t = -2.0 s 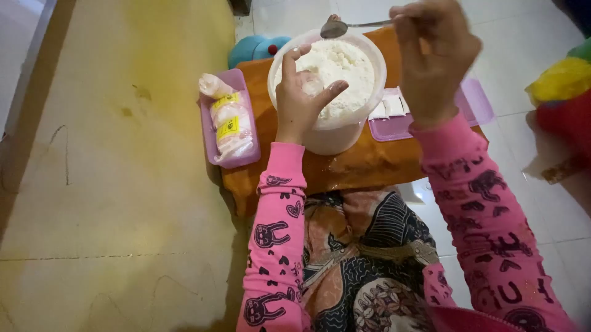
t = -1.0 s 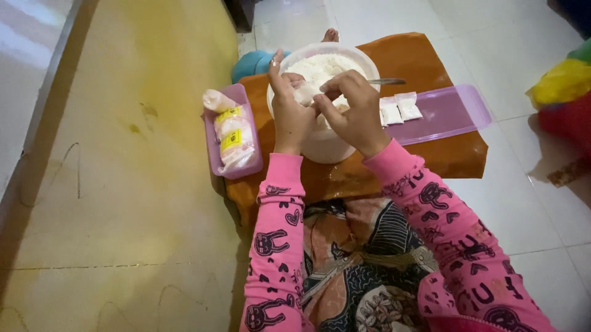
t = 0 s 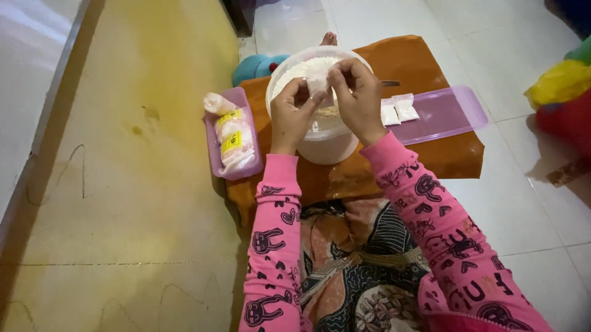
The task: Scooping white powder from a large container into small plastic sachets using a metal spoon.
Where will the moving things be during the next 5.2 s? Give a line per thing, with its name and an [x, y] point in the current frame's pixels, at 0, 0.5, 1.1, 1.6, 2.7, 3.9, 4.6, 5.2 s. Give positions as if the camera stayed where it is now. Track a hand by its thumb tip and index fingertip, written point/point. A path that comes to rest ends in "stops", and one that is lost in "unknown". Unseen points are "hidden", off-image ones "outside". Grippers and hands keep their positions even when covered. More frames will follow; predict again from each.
small clear plastic sachet: [319, 89] [319, 87] [317, 76] [316, 79] [315, 81] [315, 85] [317, 90] [319, 89]
left hand: [324, 95]/[316, 87] [306, 82]/[307, 85] [308, 68]/[310, 70] [304, 73]/[305, 74] [300, 70]/[304, 84] [301, 74]/[305, 85] [319, 81]/[312, 70] [320, 85]/[312, 68]
right hand: [333, 74]/[333, 74] [328, 70]/[329, 74] [332, 62]/[332, 65] [330, 64]/[330, 67] [327, 64]/[327, 71] [329, 77]/[334, 62] [327, 82]/[331, 60] [330, 82]/[337, 59]

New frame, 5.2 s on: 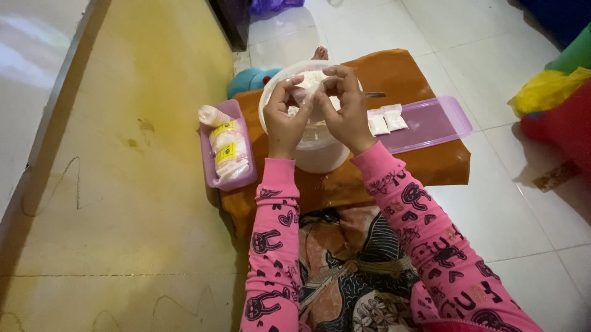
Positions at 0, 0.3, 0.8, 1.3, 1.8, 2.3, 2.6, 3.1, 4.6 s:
left hand: [311, 95]/[303, 79] [310, 96]/[303, 83] [305, 96]/[289, 76] [308, 96]/[290, 77] [307, 96]/[291, 91] [303, 94]/[285, 94] [303, 94]/[284, 94] [302, 93]/[283, 93] [312, 96]/[290, 92]
right hand: [320, 92]/[326, 71] [321, 92]/[322, 78] [325, 91]/[332, 71] [321, 97]/[323, 75] [318, 97]/[320, 76] [320, 96]/[324, 75] [326, 95]/[331, 74] [328, 91]/[336, 76] [330, 93]/[335, 83]

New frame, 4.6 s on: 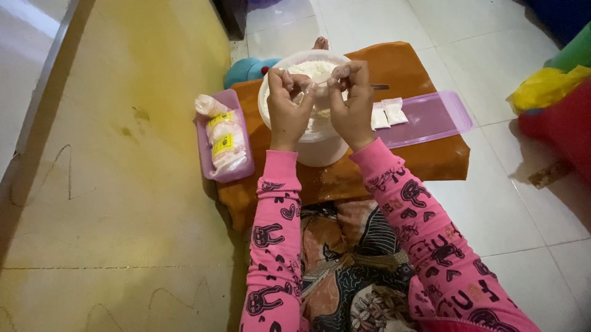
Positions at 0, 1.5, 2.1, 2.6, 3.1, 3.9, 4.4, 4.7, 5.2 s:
small clear plastic sachet: [319, 95] [320, 94] [320, 94] [321, 92] [322, 92] [317, 79] [434, 50] [433, 86] [412, 103]
left hand: [315, 87]/[292, 83] [314, 85]/[294, 82] [314, 87]/[295, 85] [312, 86]/[290, 85] [309, 85]/[286, 86] [302, 80]/[277, 79] [303, 79]/[285, 74] stops
right hand: [333, 84]/[339, 74] [329, 88]/[334, 71] [327, 89]/[332, 71] [334, 83]/[343, 67] [337, 81]/[350, 66] [309, 90]/[321, 61] [427, 51]/[450, 37] [435, 91]/[447, 75] [416, 105]/[423, 97]

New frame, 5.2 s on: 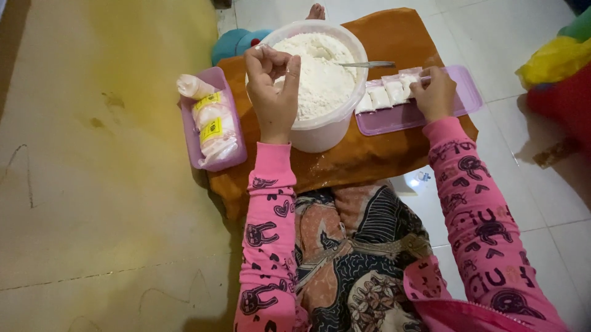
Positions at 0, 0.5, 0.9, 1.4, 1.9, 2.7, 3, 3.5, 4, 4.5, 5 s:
small clear plastic sachet: hidden hidden hidden hidden hidden hidden hidden [214, 141] [302, 109] [298, 102] [297, 101]
left hand: [297, 59]/[278, 55] [298, 60]/[281, 56] [298, 60]/[282, 58] [297, 63]/[281, 59] [243, 81]/[228, 79] [207, 162]/[204, 157] [198, 155]/[198, 153] [197, 135]/[198, 126] [301, 81]/[296, 70] [284, 79]/[270, 65] [286, 72]/[275, 62]
right hand: [415, 85]/[422, 76] [436, 49]/[437, 51] [351, 62]/[356, 54] [315, 67]/[318, 58] [321, 66]/[324, 61] [318, 69]/[324, 62] [318, 71]/[323, 63] [312, 75]/[317, 65] [308, 78]/[303, 79] [307, 80]/[307, 68] [308, 77]/[304, 68]

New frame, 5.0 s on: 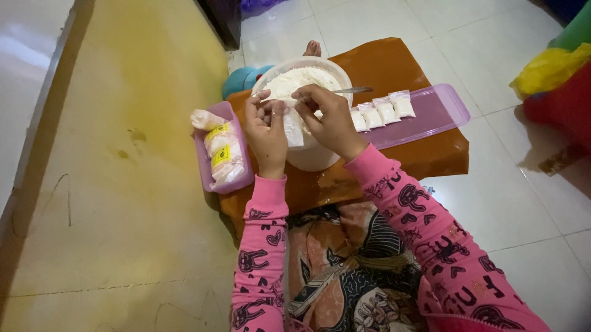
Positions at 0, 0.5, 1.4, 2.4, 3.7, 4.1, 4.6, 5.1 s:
small clear plastic sachet: [291, 125] [293, 124] [294, 123] [294, 125] [290, 124] [283, 127] [279, 126] [296, 126]
left hand: [279, 101]/[269, 92] [281, 100]/[271, 95] [287, 108]/[294, 100] [290, 106]/[293, 108] [289, 116]/[291, 116] [269, 122]/[259, 105] [264, 129]/[257, 113] [309, 115]/[288, 86]
right hand: [299, 104]/[294, 97] [299, 104]/[299, 101] [298, 104]/[299, 105] [299, 106]/[300, 108] [289, 126]/[296, 119] [294, 116]/[299, 117] [293, 119]/[297, 118] [298, 112]/[297, 121]

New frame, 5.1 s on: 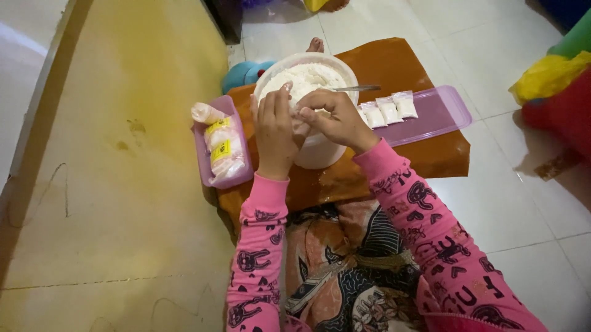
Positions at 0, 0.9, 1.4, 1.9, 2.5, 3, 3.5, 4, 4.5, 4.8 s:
metal spoon: [351, 89] [351, 89] [351, 89] [351, 89] [351, 89] [351, 89] [331, 87] [337, 80] [353, 80] [362, 82]
small clear plastic sachet: [298, 124] [293, 118] [295, 115] [295, 116] [294, 113] [291, 108] stops
left hand: [312, 113]/[292, 83] [307, 119]/[294, 105] [312, 121]/[295, 103] [307, 115]/[295, 103] [319, 112]/[293, 108] [313, 112]/[299, 110] stops
right hand: [301, 109]/[300, 119] [296, 118]/[299, 116] [297, 121]/[301, 120] [295, 121]/[303, 119] [335, 115]/[311, 98] [366, 89]/[388, 60] [333, 86]/[327, 85] [340, 81]/[339, 81] [369, 68]/[373, 69] [373, 73]/[380, 67]

